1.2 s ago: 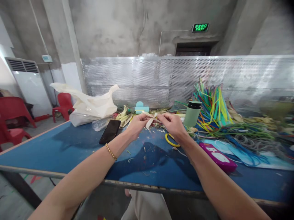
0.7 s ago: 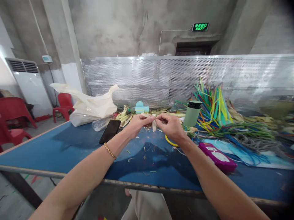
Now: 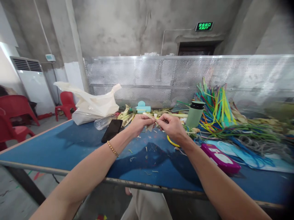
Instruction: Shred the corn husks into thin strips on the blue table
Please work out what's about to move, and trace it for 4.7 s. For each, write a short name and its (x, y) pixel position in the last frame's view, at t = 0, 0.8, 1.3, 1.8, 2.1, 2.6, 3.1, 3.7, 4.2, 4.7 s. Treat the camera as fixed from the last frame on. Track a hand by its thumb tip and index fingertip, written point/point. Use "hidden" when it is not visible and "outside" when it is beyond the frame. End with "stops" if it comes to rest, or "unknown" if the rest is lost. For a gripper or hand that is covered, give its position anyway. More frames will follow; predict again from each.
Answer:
pale corn husk piece: (153, 120) (155, 122) (158, 129) (155, 129) (154, 127) (154, 124) (153, 123) (153, 123) (156, 127) (154, 120)
left hand: (157, 121)/(155, 125) (158, 122)/(155, 128) (162, 129)/(160, 134) (160, 130)/(156, 133) (157, 125)/(155, 129) (155, 123)/(155, 125) (155, 121)/(154, 124) (155, 121)/(155, 123) (158, 129)/(158, 129) (154, 123)/(155, 120)
right hand: (158, 121)/(159, 125) (163, 115)/(162, 119) (157, 122)/(158, 124) (156, 122)/(157, 124) (157, 123)/(157, 124) (157, 121)/(154, 123) (157, 121)/(153, 122) (156, 122)/(153, 122) (159, 119)/(157, 119) (160, 119)/(157, 120)

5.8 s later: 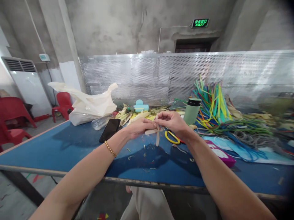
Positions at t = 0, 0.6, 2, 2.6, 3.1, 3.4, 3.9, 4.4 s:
pale corn husk piece: (156, 127) (152, 123) (150, 120) (150, 117) (148, 116) (150, 117) stops
left hand: (159, 128)/(160, 130) (154, 121)/(153, 124) (152, 116)/(152, 117) (151, 115)/(150, 115) (154, 119)/(151, 115) stops
right hand: (154, 121)/(156, 122) (155, 118)/(154, 120) (153, 120)/(150, 120) (154, 118)/(153, 120) (147, 124)/(147, 127) (150, 120)/(150, 122) (153, 115)/(155, 117) (153, 115)/(155, 117)

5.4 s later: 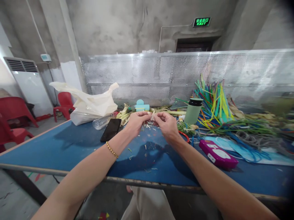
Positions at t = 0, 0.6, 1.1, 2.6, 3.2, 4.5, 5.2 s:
left hand: (153, 116)/(152, 115) (149, 115)/(149, 114) (154, 118)/(153, 119) (153, 122)/(155, 116) (154, 124)/(157, 118) (154, 126)/(156, 119) (154, 125)/(154, 119)
right hand: (152, 115)/(155, 117) (155, 119)/(149, 118) (155, 117)/(154, 119) (154, 117)/(155, 116) (156, 120)/(153, 119) (153, 122)/(157, 125) (155, 125)/(153, 125)

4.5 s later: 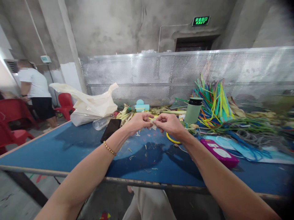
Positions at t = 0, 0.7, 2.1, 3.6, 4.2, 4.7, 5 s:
left hand: (154, 126)/(156, 119) (154, 125)/(154, 118) (153, 131)/(153, 128) (156, 129)/(158, 122) (158, 130)/(161, 122) stops
right hand: (153, 122)/(157, 124) (155, 125)/(154, 125) (151, 125)/(150, 127) (152, 123)/(153, 124) (153, 122)/(155, 123) (152, 125)/(154, 126) (153, 126)/(155, 126)

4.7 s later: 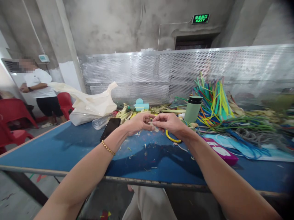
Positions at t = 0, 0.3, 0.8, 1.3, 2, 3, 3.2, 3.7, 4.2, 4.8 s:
pale corn husk piece: (153, 125) (153, 125) (154, 125) (154, 122) (152, 116) (157, 120) (157, 120) (154, 117) stops
left hand: (158, 131)/(161, 120) (158, 129)/(161, 121) (157, 128)/(159, 121) (157, 127)/(153, 123) (154, 115)/(150, 114) (158, 122)/(156, 120) (159, 123)/(156, 121) (156, 118)/(154, 117) stops
right hand: (152, 124)/(154, 125) (152, 125)/(154, 125) (153, 120)/(153, 119) (154, 117)/(155, 117) (151, 121)/(155, 124) (154, 116)/(157, 119) (155, 115)/(158, 118) (154, 118)/(156, 122) (156, 116)/(159, 121) (155, 115)/(157, 119)

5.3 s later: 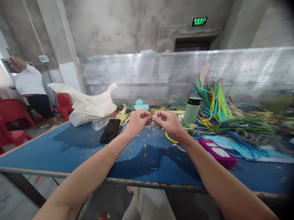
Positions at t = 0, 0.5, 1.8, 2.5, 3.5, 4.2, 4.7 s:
left hand: (153, 117)/(153, 117) (153, 117)/(152, 117) (156, 121)/(156, 123) (154, 117)/(154, 118) (155, 116)/(154, 118) (158, 117)/(152, 124) (157, 118)/(153, 123)
right hand: (152, 118)/(153, 118) (153, 116)/(155, 118) (155, 116)/(156, 119) (154, 117)/(157, 121) (158, 115)/(160, 119) (157, 116)/(160, 120) (156, 115)/(158, 119)

